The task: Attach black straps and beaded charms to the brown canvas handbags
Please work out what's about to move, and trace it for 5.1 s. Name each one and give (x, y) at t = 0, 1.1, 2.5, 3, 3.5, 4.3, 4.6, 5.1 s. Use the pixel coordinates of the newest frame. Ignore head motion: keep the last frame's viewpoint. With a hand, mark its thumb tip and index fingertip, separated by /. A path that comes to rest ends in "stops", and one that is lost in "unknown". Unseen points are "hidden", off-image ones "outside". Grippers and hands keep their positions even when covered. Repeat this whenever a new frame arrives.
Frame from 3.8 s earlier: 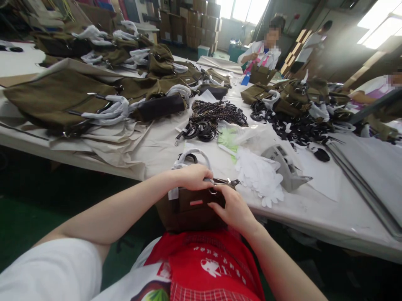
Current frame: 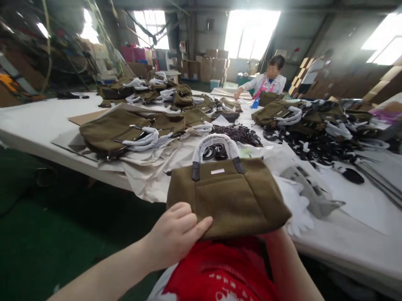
brown canvas handbag with white-wrapped handles: (226, 196) (212, 231) (210, 245) (212, 254) (216, 187) (213, 192) (219, 182) (202, 177)
left hand: (196, 229)/(206, 220) (203, 213)/(202, 210) (199, 217)/(202, 215) (212, 219)/(213, 210) (222, 159)/(220, 159) (195, 170)/(201, 169) (199, 172)/(202, 171) (189, 158)/(187, 160)

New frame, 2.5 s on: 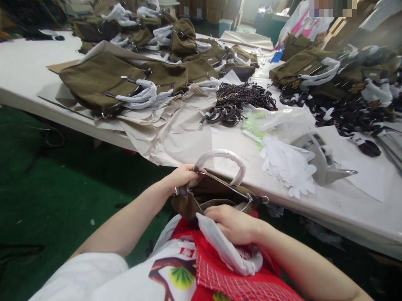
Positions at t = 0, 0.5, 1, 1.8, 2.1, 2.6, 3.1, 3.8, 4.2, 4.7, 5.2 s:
brown canvas handbag with white-wrapped handles: (214, 199) (222, 206) (222, 148) (219, 153) (225, 144) (203, 140) (209, 136) (220, 133) (221, 142) (239, 146) (235, 153)
small green tag: hidden hidden hidden hidden hidden (264, 143) (260, 136) (233, 123) hidden hidden hidden
left hand: (203, 176)/(206, 175) (226, 171)/(224, 165) (235, 113)/(231, 115) (200, 127)/(207, 127) (205, 129)/(208, 130) (193, 114)/(190, 117) (202, 115)/(197, 116) (214, 115)/(215, 119) (216, 117)/(220, 119) (239, 131)/(245, 137) (238, 124)/(240, 131)
right hand: (210, 223)/(206, 232) (206, 208)/(191, 198) (248, 141)/(248, 140) (219, 158)/(219, 155) (237, 157)/(228, 153) (264, 143)/(262, 146) (259, 146)/(256, 148) (249, 119)/(241, 122) (229, 128)/(226, 132) unknown

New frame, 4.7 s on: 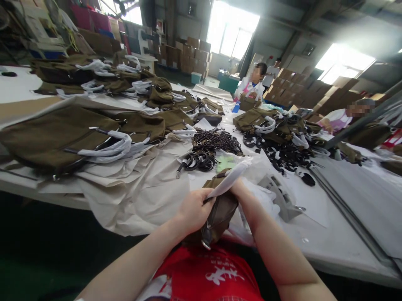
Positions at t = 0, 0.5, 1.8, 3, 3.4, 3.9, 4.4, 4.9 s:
brown canvas handbag with white-wrapped handles: (217, 213) (214, 215) (207, 234) (217, 238) (225, 256) (191, 252) (214, 253) (209, 249)
left hand: (216, 199)/(222, 201) (214, 194)/(216, 196) (212, 200)/(216, 191) (217, 222)/(217, 220) (208, 265)/(229, 278) (214, 229)/(212, 236) (226, 226)/(224, 233) (223, 222)/(223, 227)

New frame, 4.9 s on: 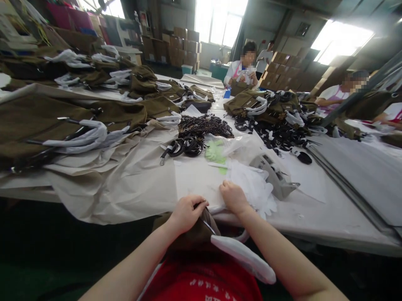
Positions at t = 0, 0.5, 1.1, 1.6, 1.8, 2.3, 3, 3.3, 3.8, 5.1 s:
brown canvas handbag with white-wrapped handles: (192, 232) (194, 238) (197, 236) (195, 237) (198, 237) (194, 232) (194, 236) (193, 231) (182, 226) (186, 230)
coiled black strap: hidden hidden hidden hidden hidden hidden hidden hidden (174, 150) (203, 177)
small white wrapping paper: hidden (225, 182) (223, 190) (253, 184) (212, 202) (207, 207) hidden hidden hidden hidden
left hand: (207, 204)/(208, 209) (211, 207)/(213, 212) (213, 210)/(217, 216) (213, 208)/(214, 215) (211, 206)/(214, 213) (203, 199)/(207, 207) (201, 205)/(206, 207) (197, 197)/(201, 201) (171, 161)/(167, 153) (186, 179)/(191, 172)
right hand: (224, 191)/(222, 193) (225, 190)/(223, 191) (225, 188)/(224, 192) (242, 190)/(243, 177) (216, 204)/(212, 201) (212, 209)/(211, 215) (207, 207)/(205, 213) (201, 204)/(196, 204) (204, 202)/(198, 208) (205, 199)/(200, 204)

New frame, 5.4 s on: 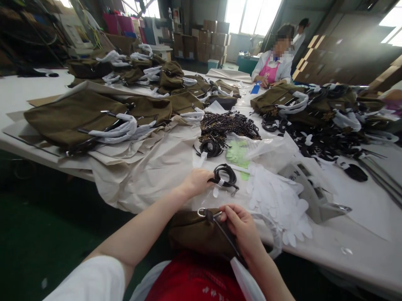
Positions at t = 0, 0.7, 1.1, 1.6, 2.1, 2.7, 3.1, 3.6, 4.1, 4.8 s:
brown canvas handbag with white-wrapped handles: (202, 236) (201, 232) (203, 233) (207, 231) (206, 235) (209, 241) (215, 234) stops
beaded charm with braided cord: hidden hidden hidden hidden hidden hidden hidden (223, 135) (232, 133) (234, 190)
left hand: (213, 184)/(213, 182) (204, 199)/(208, 195) (205, 201)/(209, 201) (220, 191)/(218, 181) (224, 203)/(224, 207) (224, 201)/(221, 208) (223, 192)/(220, 201) (202, 179)/(206, 180) (203, 169)/(205, 166) (220, 209)/(228, 194)
right hand: (225, 207)/(220, 210) (207, 205)/(206, 211) (207, 203)/(205, 209) (221, 208)/(222, 205) (228, 207)/(226, 206) (227, 206)/(220, 208) (224, 197)/(219, 202) (220, 138)/(221, 141) (229, 128)/(230, 133) (269, 178)/(266, 180)

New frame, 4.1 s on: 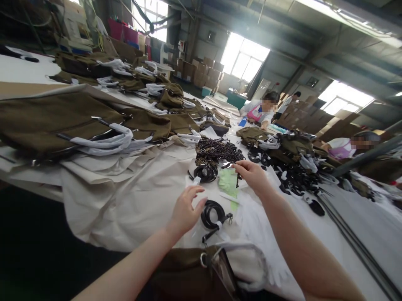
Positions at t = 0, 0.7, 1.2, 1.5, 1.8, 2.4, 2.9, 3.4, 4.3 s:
brown canvas handbag with white-wrapped handles: (192, 272) (192, 272) (192, 272) (192, 272) (192, 272) (192, 272) (192, 272) (192, 272) (178, 262)
beaded charm with braided cord: (234, 170) (239, 232) (250, 228) (256, 225) (265, 236) (276, 260) (283, 268) (299, 299) outside
left hand: (204, 203)/(205, 199) (232, 258)/(234, 237) (240, 234)/(238, 208) (243, 220)/(242, 200) (261, 215)/(258, 197) (289, 259)/(288, 232) (290, 254)/(285, 256) (290, 259)/(286, 253) (221, 232)/(223, 215)
right hand: (232, 165)/(231, 169) (270, 221)/(265, 222) (291, 229)/(284, 226) (300, 238)/(293, 235) (300, 251)/(295, 245) (283, 249)/(282, 256) (293, 253)/(285, 257) (310, 270)/(300, 279) outside

